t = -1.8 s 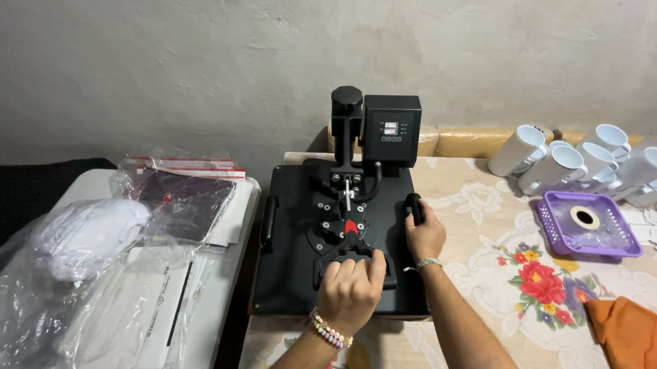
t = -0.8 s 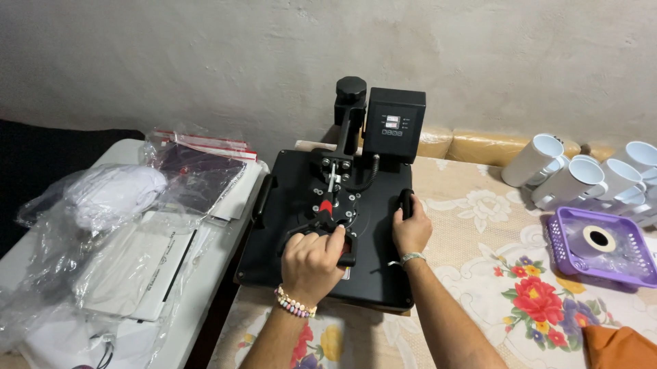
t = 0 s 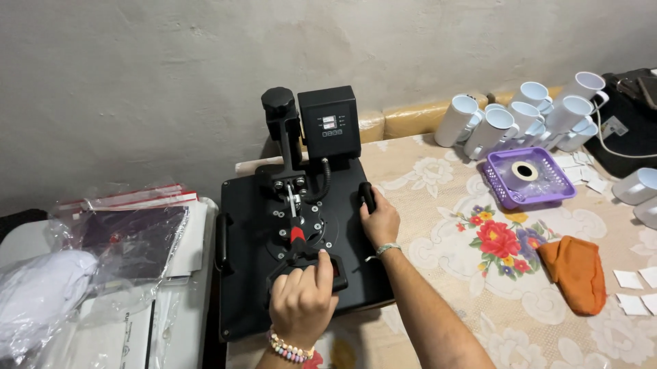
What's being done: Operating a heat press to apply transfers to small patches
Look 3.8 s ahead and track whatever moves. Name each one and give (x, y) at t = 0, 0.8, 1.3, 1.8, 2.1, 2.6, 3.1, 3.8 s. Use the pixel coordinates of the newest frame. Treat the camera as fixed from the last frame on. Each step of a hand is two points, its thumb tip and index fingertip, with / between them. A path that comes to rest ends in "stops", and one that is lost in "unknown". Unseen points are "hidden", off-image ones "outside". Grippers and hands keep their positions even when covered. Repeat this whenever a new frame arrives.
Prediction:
black swing-away heat press: (298, 232) (294, 230) (299, 233) (310, 239) (312, 238) (319, 233) stops
left hand: (311, 281)/(323, 254) (313, 277)/(321, 256) (319, 273)/(326, 260) (325, 277)/(330, 258) (329, 275)/(330, 257) stops

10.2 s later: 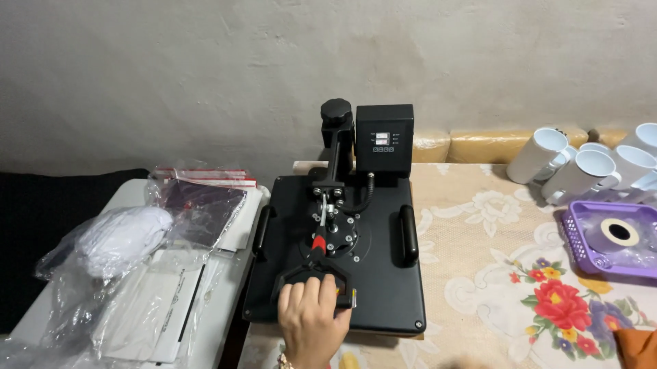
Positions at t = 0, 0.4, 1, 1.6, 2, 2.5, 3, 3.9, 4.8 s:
black swing-away heat press: (334, 236) (328, 243) (322, 243) stops
left hand: (343, 291)/(330, 280) (353, 320)/(331, 313) (364, 309)/(329, 306) stops
right hand: (427, 368)/(418, 342) (389, 235)/(414, 219) (403, 234)/(412, 227) (400, 229)/(410, 233) (397, 225)/(410, 225) stops

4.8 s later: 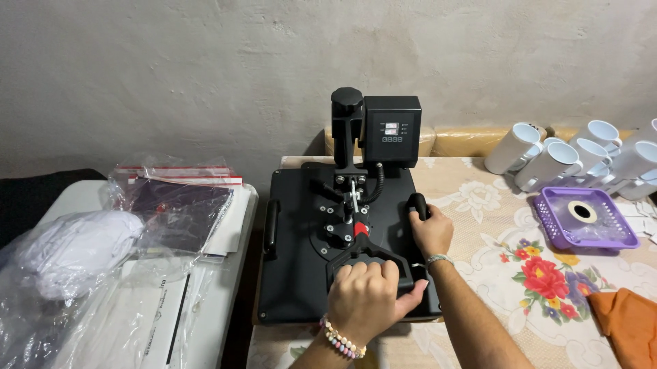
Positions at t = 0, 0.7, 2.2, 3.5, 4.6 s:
black swing-away heat press: (345, 227) (345, 226) (347, 227) (344, 228) (361, 229)
right hand: (415, 212)/(420, 211) (416, 212)/(421, 213) (416, 211)/(426, 204) (416, 212)/(432, 200) (418, 212)/(426, 203)

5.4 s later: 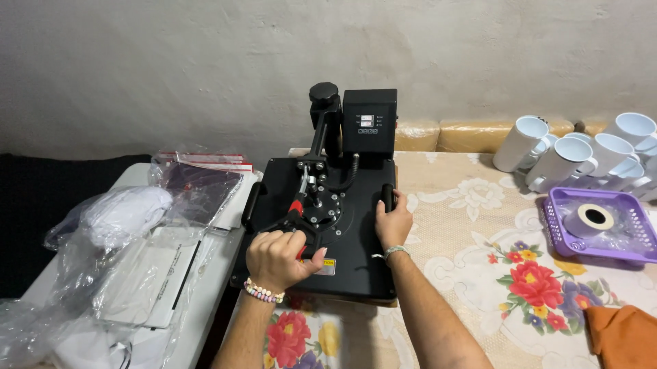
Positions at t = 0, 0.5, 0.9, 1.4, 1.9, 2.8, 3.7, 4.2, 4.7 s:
black swing-away heat press: (321, 212) (308, 211) (302, 208) (305, 207) (268, 207) (306, 210) (299, 207) stops
left hand: (326, 251)/(295, 254) (324, 250)/(294, 253) (315, 252)/(293, 213) (312, 259)/(302, 218) (283, 266)/(283, 208) (265, 201)/(248, 185) (247, 190)/(247, 181) stops
right hand: (381, 202)/(394, 191) (379, 202)/(390, 191) (375, 202)/(387, 192) (375, 200)/(387, 190) (323, 255)/(319, 215) (282, 236)/(269, 213) (278, 233)/(266, 212) (275, 222)/(267, 202) (275, 93)/(261, 89)

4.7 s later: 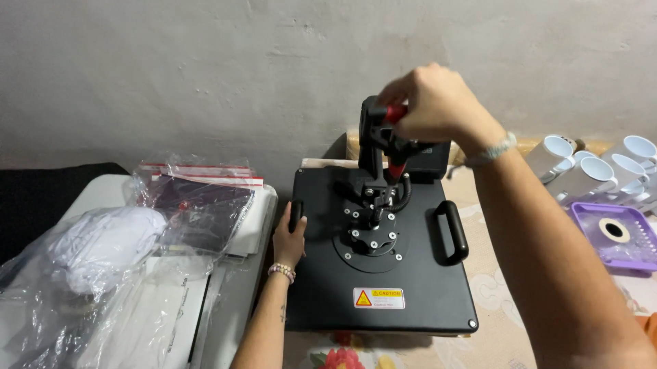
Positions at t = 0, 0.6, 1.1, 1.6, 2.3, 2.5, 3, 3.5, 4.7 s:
black swing-away heat press: (372, 234) (372, 230) (368, 236) (406, 231) (443, 172) (449, 165) stops
left hand: (303, 219)/(291, 202) (304, 216)/(292, 199) (303, 221)/(299, 216) (347, 248)/(346, 251) (460, 213)/(432, 225) (472, 203)/(457, 214) (300, 304)/(303, 299) (254, 326)/(274, 303) (264, 266)/(272, 260)
right hand: (402, 117)/(373, 111) (389, 104)/(363, 88) (491, 149)/(495, 132) (531, 346)/(535, 331) (534, 340)/(536, 325) (535, 340)/(538, 324) (510, 338)/(512, 316) (466, 318)/(462, 315) (503, 275)/(504, 272)

